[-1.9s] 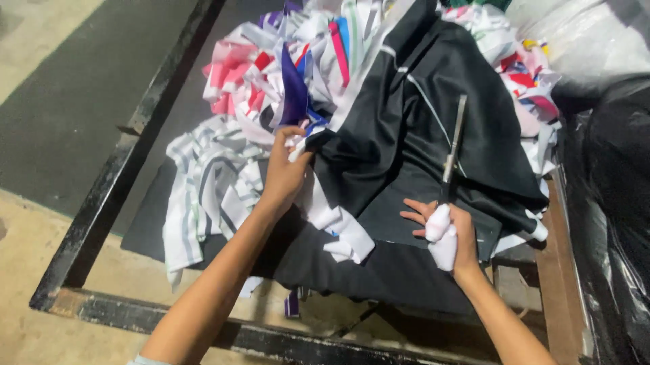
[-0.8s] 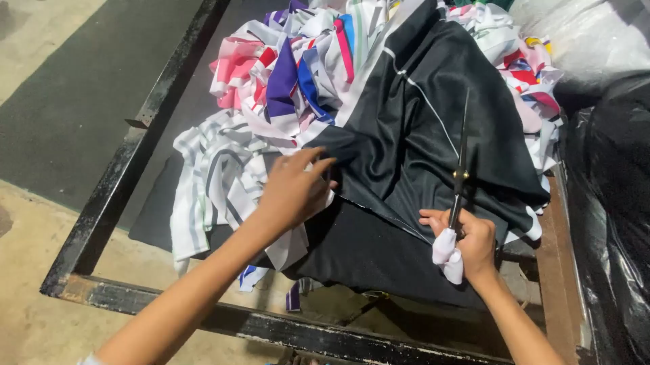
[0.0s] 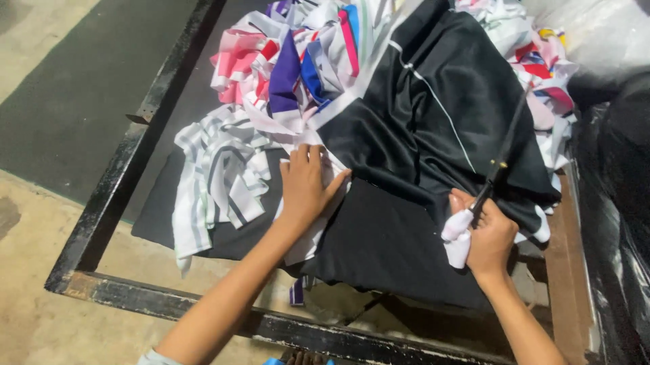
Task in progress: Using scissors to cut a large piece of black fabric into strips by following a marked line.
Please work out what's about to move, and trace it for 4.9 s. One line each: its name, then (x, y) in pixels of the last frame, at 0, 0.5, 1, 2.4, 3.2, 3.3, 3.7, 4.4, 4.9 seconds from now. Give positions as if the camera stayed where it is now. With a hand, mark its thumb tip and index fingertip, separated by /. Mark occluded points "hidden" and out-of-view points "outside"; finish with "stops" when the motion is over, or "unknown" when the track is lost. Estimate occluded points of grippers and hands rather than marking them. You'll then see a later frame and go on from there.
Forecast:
large black tailor's scissors: (496, 170) (434, 185) (388, 217) (379, 239) (382, 227) stops
white fabric edge strip: (327, 193) (335, 186) (334, 185) (327, 191) (339, 195) stops
left hand: (349, 177)/(321, 153) (343, 174)/(341, 157) (328, 177)/(330, 162) (320, 164)/(312, 152) (336, 172)/(311, 156) (338, 173)/(311, 156) (336, 177)/(316, 154) (345, 179)/(323, 158) (346, 181)/(322, 161)
right hand: (453, 194)/(458, 202) (411, 232)/(412, 247) (425, 240)/(415, 277) (411, 272)/(416, 300) (403, 273)/(407, 290) (403, 274)/(407, 290) (404, 272)/(417, 289) (410, 271)/(427, 283) (408, 271)/(429, 281)

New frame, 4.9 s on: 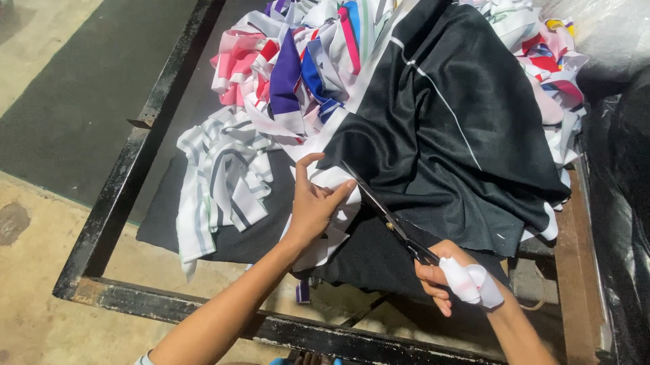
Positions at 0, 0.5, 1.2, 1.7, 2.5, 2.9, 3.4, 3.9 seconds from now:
white fabric edge strip: (345, 201) (345, 201) (338, 192) (338, 185) stops
left hand: (351, 183)/(327, 163) (350, 181)/(326, 159) (347, 182)/(323, 142) (351, 186)/(321, 135) (356, 192)/(325, 135) (356, 191)/(322, 134) (360, 197)/(327, 137) (361, 197)/(327, 137)

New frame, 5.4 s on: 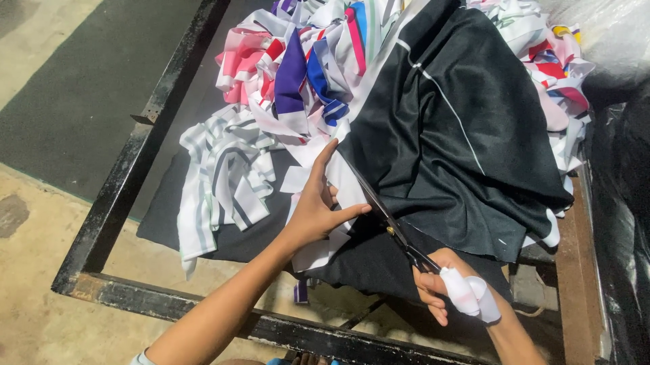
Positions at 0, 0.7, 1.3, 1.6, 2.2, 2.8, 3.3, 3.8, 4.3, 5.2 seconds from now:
left hand: (367, 206)/(336, 141) (369, 210)/(341, 144) (370, 212)/(343, 144) (372, 217)/(345, 146) (372, 216)/(345, 145) (373, 219)/(347, 146) (374, 223)/(349, 149) (368, 210)/(336, 142) (343, 176)/(330, 163) (338, 173)/(320, 152)

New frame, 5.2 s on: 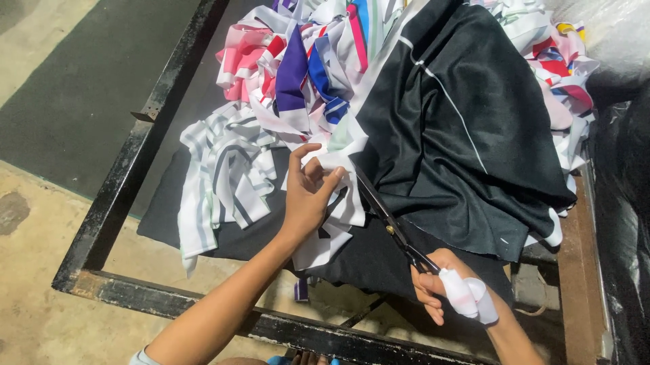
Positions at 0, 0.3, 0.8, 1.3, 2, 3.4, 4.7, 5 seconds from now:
left hand: (340, 171)/(322, 150) (346, 176)/(325, 151) (347, 177)/(324, 149) (349, 180)/(329, 148) (347, 179)/(329, 148) (349, 177)/(338, 151) (347, 174)/(349, 171) (346, 175)/(349, 172)

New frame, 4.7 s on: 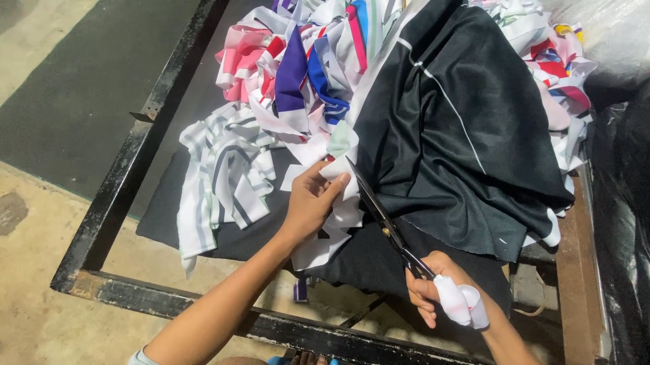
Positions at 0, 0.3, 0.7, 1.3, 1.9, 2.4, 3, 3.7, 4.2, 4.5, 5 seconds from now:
left hand: (346, 174)/(348, 172) (346, 175)/(348, 172) (345, 175)/(347, 174) (348, 178)/(348, 183) (347, 177)/(348, 180) (346, 175)/(349, 181) (347, 174)/(353, 181) (346, 174)/(358, 179) (350, 177)/(345, 184) (355, 183)/(348, 188) (357, 185)/(339, 197)
right hand: (405, 288)/(428, 297) (416, 287)/(426, 298) (411, 288)/(426, 300) (405, 289)/(428, 300) (410, 292)/(426, 299) (402, 288)/(429, 301) (416, 292)/(430, 302) (424, 285)/(426, 298) stops

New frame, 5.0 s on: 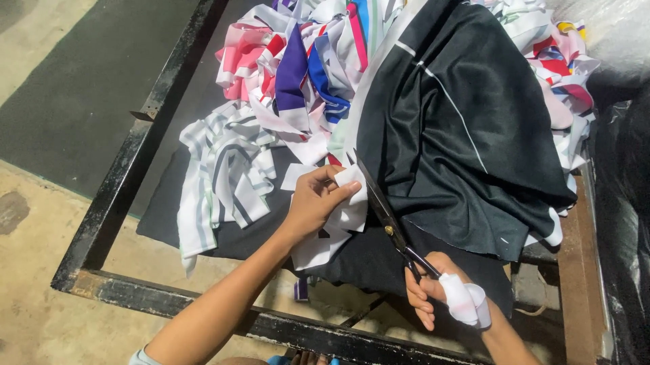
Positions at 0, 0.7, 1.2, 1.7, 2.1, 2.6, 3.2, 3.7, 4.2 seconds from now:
large black tailor's scissors: (393, 230) (394, 228) (399, 226) (433, 193) (450, 186) (462, 185) (467, 180) (472, 182) (456, 184)
large black fabric with white line: (455, 124) (456, 124) (457, 126) (455, 127) (462, 126) (463, 126) (359, 131) (360, 118) (368, 133)
white fabric edge strip: (351, 202) (356, 201) (362, 209) (327, 148) (292, 91) (292, 91) hidden hidden hidden
left hand: (357, 184)/(339, 196) (362, 193)/(351, 200) (371, 203)/(364, 207) (312, 96)/(304, 103) (335, 76)/(315, 25) (337, 184)/(350, 177) (398, 189)/(391, 143) (358, 185)/(362, 130) (407, 261)/(417, 244)
right hand: (421, 286)/(425, 298) (428, 285)/(426, 297) (426, 280)/(432, 297) (413, 244)/(426, 261) (424, 231)/(436, 252) (429, 228)/(433, 241) (429, 225)/(435, 240) (432, 223)/(434, 224) (436, 230)/(434, 237)

